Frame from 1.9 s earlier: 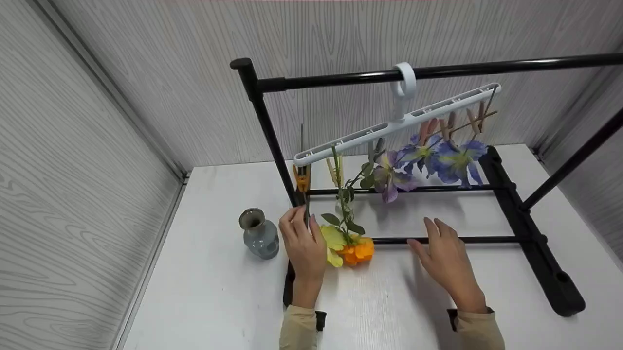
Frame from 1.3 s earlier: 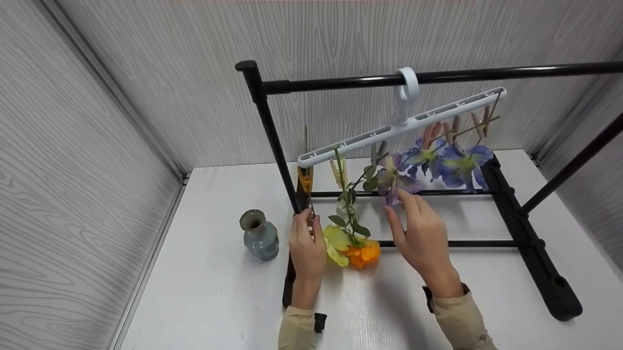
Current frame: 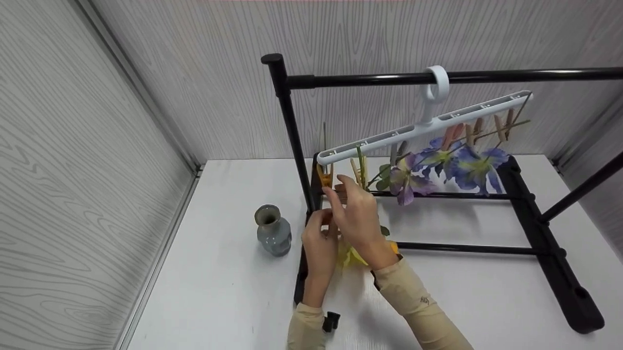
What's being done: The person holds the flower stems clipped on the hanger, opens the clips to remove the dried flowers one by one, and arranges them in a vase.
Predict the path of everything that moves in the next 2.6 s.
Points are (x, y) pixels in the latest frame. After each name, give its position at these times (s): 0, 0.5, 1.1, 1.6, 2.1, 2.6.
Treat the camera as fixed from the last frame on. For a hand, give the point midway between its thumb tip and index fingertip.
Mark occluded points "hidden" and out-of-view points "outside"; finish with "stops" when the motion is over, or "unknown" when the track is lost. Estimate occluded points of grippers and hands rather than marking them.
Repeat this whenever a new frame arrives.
yellow flower: (349, 255) (339, 255) (334, 265) (342, 271) stops
orange clothespin: (325, 177) (325, 177) (333, 192) stops
left hand: (332, 209) (313, 194) (327, 171) (329, 173) (327, 178) (332, 175)
right hand: (326, 179) (332, 215) (323, 229) (334, 236) (337, 233) (337, 232)

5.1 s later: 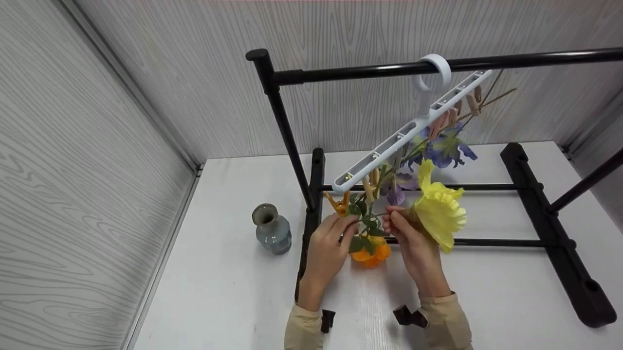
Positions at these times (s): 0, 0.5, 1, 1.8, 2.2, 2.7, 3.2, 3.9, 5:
yellow flower: (437, 208) (428, 217) (383, 200) (148, 225) (114, 258) (118, 257) (130, 247) (164, 211) (206, 198)
left hand: (356, 219) (360, 221) (343, 221) (220, 218) (195, 226) (193, 226) (197, 223) (232, 206) unknown

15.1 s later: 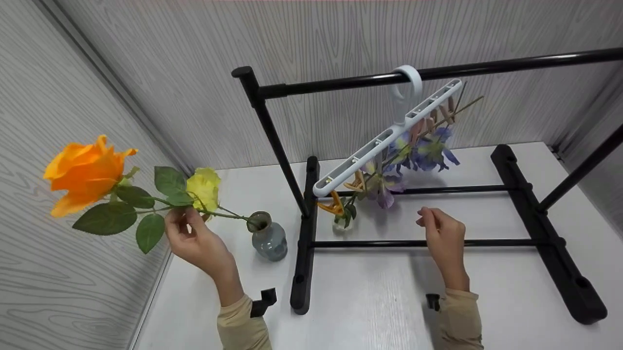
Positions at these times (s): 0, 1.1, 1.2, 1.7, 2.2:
orange rose with leaves: (127, 194) (212, 176) (213, 174) (211, 179) (211, 179)
left hand: (187, 199) (241, 202) (241, 205) (262, 218) unknown
right hand: (418, 207) (411, 209) (411, 208) (405, 189) unknown

